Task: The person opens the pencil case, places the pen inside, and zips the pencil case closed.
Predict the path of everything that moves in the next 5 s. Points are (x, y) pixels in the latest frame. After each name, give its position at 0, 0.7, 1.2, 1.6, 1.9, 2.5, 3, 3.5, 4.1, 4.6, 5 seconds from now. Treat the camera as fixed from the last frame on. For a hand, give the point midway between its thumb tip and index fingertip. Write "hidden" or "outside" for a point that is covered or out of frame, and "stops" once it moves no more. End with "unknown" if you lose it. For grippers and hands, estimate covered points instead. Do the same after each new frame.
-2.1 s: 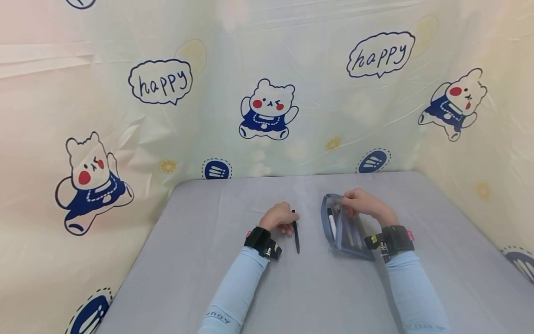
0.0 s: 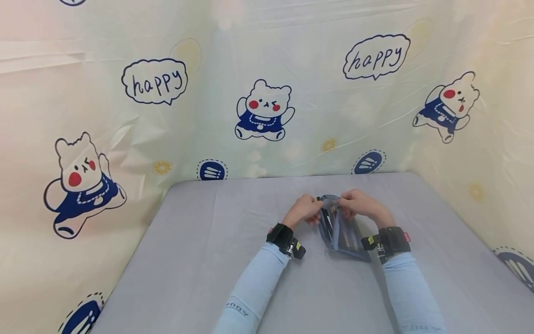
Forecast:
left hand: (315, 209) (319, 210) (312, 204) (308, 212) (307, 226) (319, 258) (317, 253) (314, 251) (315, 249) (314, 252) (314, 246)
right hand: (333, 207) (334, 207) (334, 207) (332, 208) (329, 209) (327, 210) (326, 210) (329, 210) (330, 255) stops

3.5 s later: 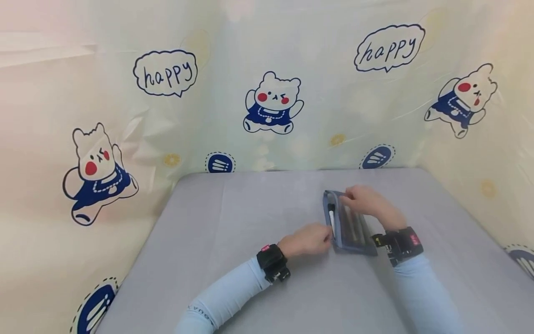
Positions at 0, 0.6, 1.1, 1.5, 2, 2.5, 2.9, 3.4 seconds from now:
left hand: (321, 245) (322, 243) (321, 245) (320, 239) (321, 237) (316, 226) (312, 217) (304, 202)
right hand: (337, 205) (337, 248) (337, 250) (337, 251) (337, 251) (337, 253) (337, 253) (334, 256)

